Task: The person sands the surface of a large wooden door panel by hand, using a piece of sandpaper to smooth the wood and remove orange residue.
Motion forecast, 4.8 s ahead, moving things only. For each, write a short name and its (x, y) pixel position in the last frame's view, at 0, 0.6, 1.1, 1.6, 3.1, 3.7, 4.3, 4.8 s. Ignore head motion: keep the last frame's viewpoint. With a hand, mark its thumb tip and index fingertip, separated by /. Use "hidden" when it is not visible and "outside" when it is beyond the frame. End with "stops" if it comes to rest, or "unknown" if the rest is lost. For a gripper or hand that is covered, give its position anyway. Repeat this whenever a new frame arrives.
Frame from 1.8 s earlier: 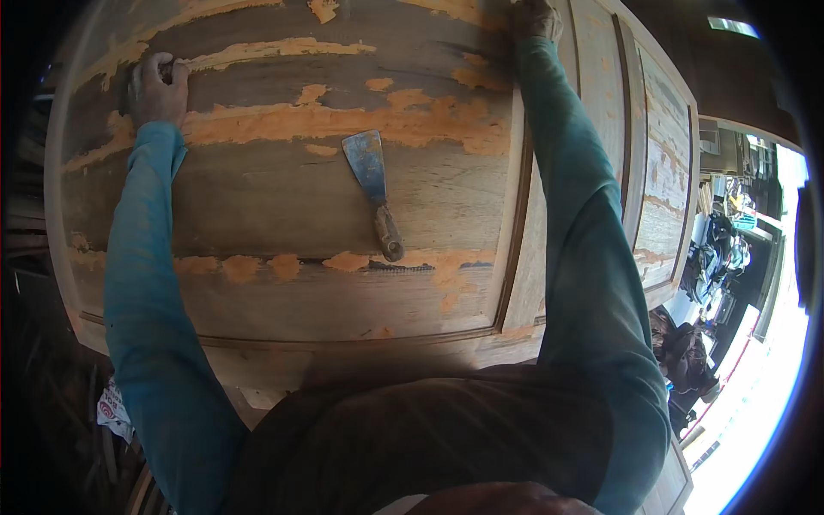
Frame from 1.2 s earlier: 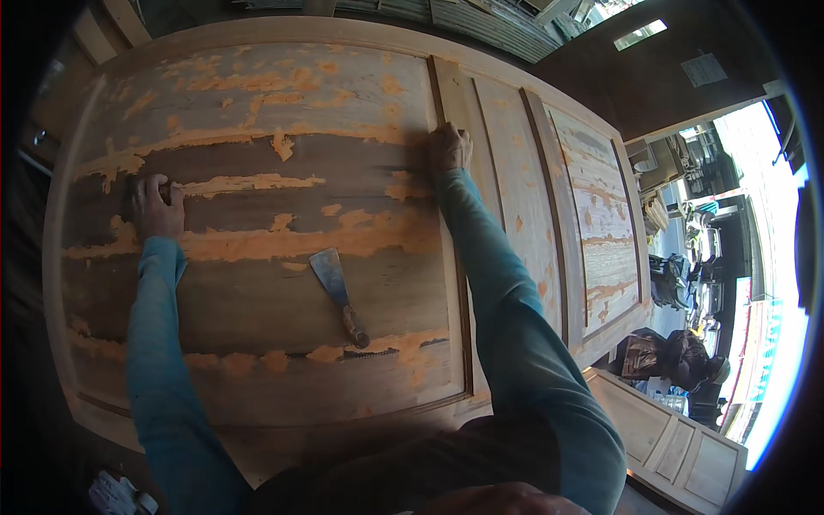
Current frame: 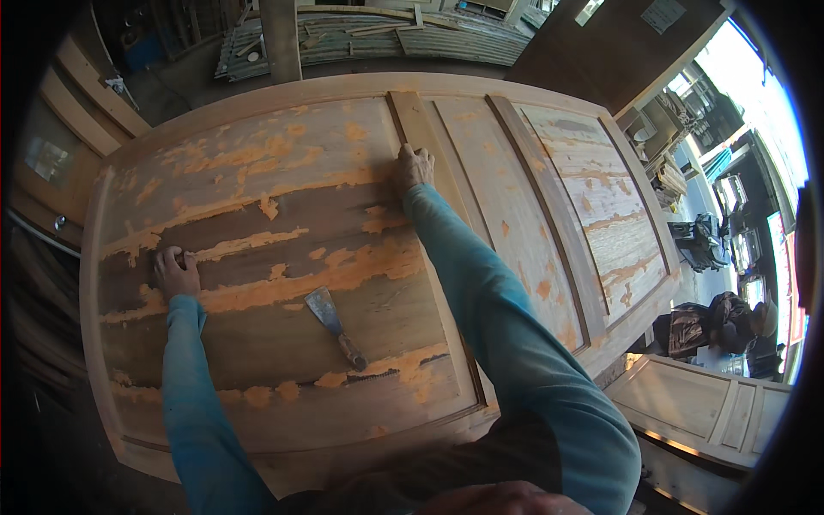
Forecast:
folded brown sandpaper: (420, 153) (477, 337) (469, 286) (459, 260) (432, 161) (425, 139) (419, 118) (437, 181)
right hand: (399, 162)/(403, 156) (458, 345)/(461, 339) (449, 295)/(452, 289) (440, 270)/(445, 266) (416, 168)/(420, 165) (399, 125)/(405, 124) (406, 127)/(410, 125) (417, 189)/(422, 188)

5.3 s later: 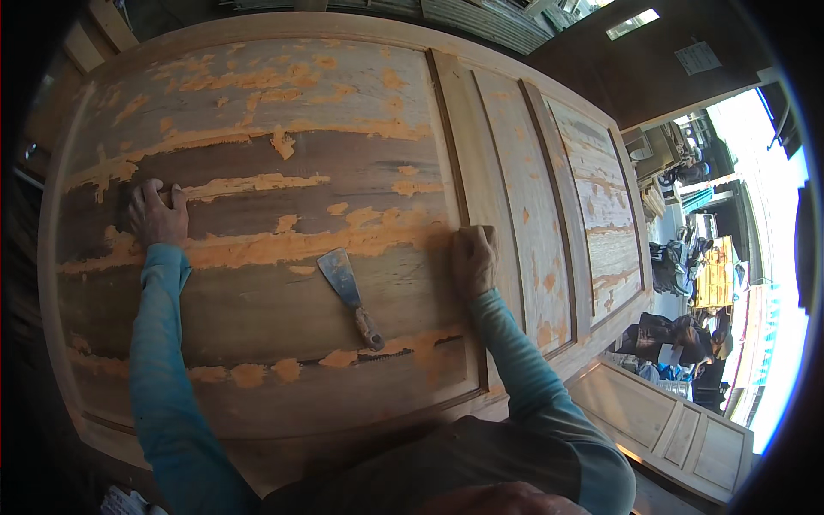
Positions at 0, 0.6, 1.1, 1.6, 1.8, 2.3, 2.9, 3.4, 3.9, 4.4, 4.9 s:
folded brown sandpaper: (484, 233) hidden hidden (450, 49) (452, 82) (478, 226) (483, 314) (468, 337) (477, 335) (493, 328) (495, 330)
right hand: (460, 238)/(463, 234) (424, 57)/(428, 56) (435, 63)/(438, 62) (427, 54)/(428, 51) (430, 86)/(433, 84) (456, 231)/(458, 227) (468, 329)/(472, 311) (438, 365)/(437, 347) (440, 343)/(447, 338) (474, 343)/(478, 324) (476, 335)/(479, 318)

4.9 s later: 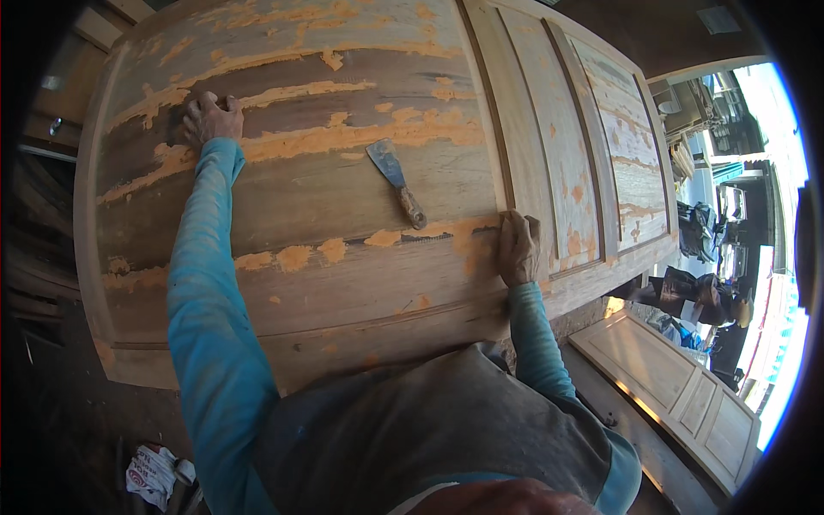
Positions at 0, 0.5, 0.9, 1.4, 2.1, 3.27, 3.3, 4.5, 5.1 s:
folded brown sandpaper: (528, 223) (525, 211) (524, 193) (516, 154) (507, 92) (514, 139) (510, 126) (475, 10) outside
left hand: (230, 99)/(213, 99) (229, 100)/(214, 100) (226, 104)/(211, 104) (222, 107)/(205, 108) (219, 108)/(200, 106) (228, 106)/(206, 105) (228, 107)/(205, 105) (219, 113)/(203, 110) (224, 106)/(207, 104)
right hand: (511, 227)/(513, 212) (505, 211)/(507, 203) (501, 186)/(503, 180) (495, 148)/(495, 148) (484, 92)/(485, 93) (487, 129)/(490, 127) (486, 125)/(489, 124) (456, 13)/(459, 10) outside

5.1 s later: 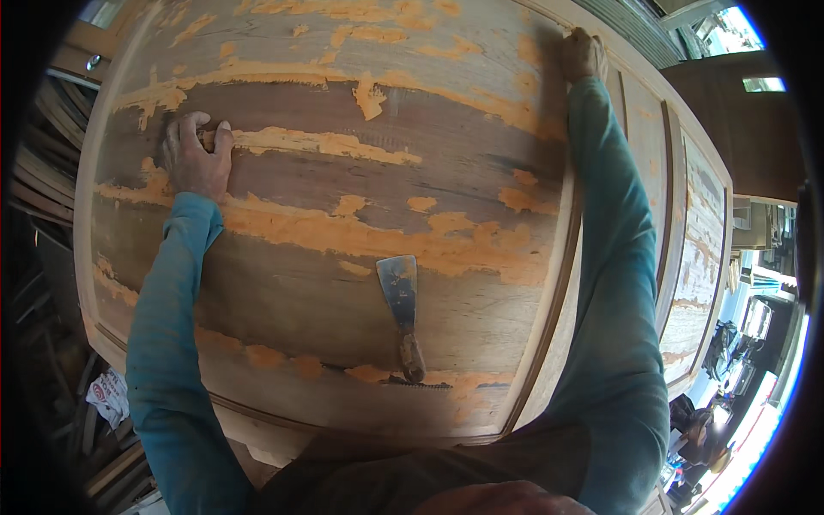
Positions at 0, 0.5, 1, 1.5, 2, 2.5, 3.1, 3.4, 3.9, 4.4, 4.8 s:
folded brown sandpaper: (592, 40) (592, 46) (588, 45) (585, 236) (595, 193) (603, 179) (576, 305) (553, 365) (542, 338) (542, 388) (537, 388)
left hand: (224, 124)/(204, 117) (221, 126)/(206, 119) (217, 132)/(203, 124) (230, 123)/(213, 115) (237, 120)/(217, 111) (242, 113)/(222, 105) (238, 97)/(211, 80) (228, 99)/(201, 80) (245, 101)/(216, 82) (239, 114)/(215, 99) (238, 111)/(213, 97)
right hand: (567, 36)/(571, 35) (569, 43)/(576, 42) (563, 50)/(567, 47) (557, 229)/(561, 223) (567, 188)/(570, 189) (579, 167)/(584, 172) (579, 181)/(583, 181) (526, 358)/(533, 352) (537, 355)/(541, 351) (516, 381)/(529, 369) (516, 380)/(523, 370)

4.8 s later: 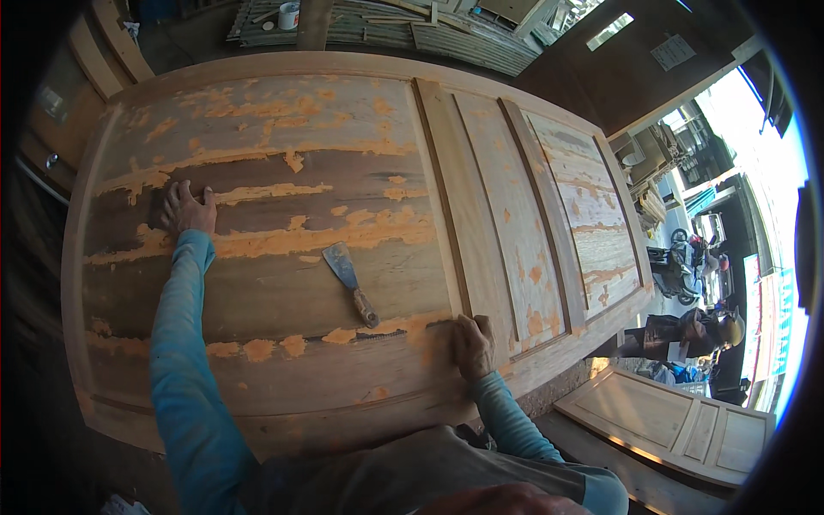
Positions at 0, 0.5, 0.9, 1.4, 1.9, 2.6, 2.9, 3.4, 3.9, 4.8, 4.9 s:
folded brown sandpaper: (479, 323) (477, 310) (475, 305) (464, 246) (456, 196) (445, 148) (453, 199) (444, 162) (432, 96) (433, 120) (445, 156)
right hand: (458, 324)/(459, 314) (457, 314)/(458, 305) (458, 317)/(461, 307) (446, 255)/(447, 248) (437, 200)/(440, 195) (425, 151)/(427, 151) (433, 206)/(435, 201) (424, 166)/(423, 161) (413, 100)/(415, 100) (414, 127)/(415, 123) (425, 162)/(426, 160)

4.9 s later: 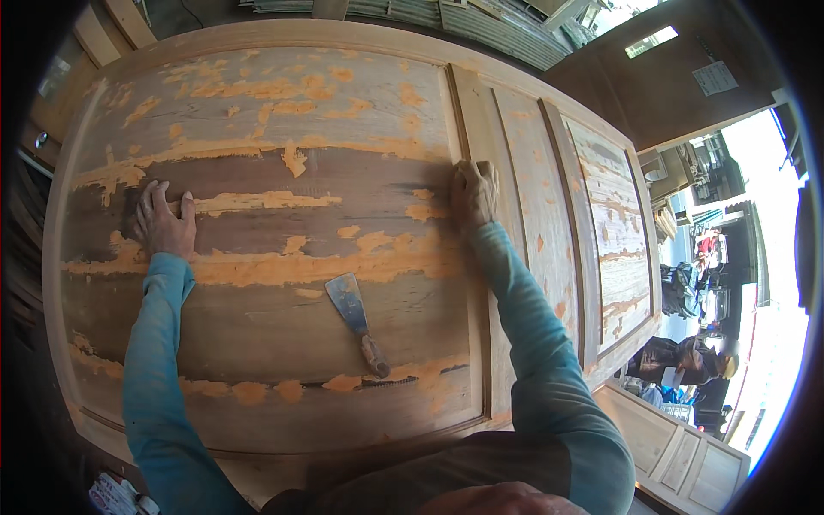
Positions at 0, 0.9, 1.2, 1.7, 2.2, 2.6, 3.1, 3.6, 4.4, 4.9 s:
folded brown sandpaper: (483, 169) (476, 131) (464, 69) (498, 285) (483, 202) (484, 147) (484, 149) (483, 164) (479, 183) (482, 148)
left hand: (183, 196)/(163, 184) (179, 206)/(161, 190) (174, 210)/(158, 194) (186, 197)/(164, 184) (185, 196)/(162, 184) unknown
right hand: (459, 173)/(459, 170) (452, 136)/(454, 133) (441, 73)/(445, 70) (473, 289)/(475, 283) (459, 204)/(462, 204) (463, 154)/(465, 149) (463, 153)/(466, 150) (460, 169)/(462, 165) (457, 190)/(459, 184) (457, 152)/(461, 149)

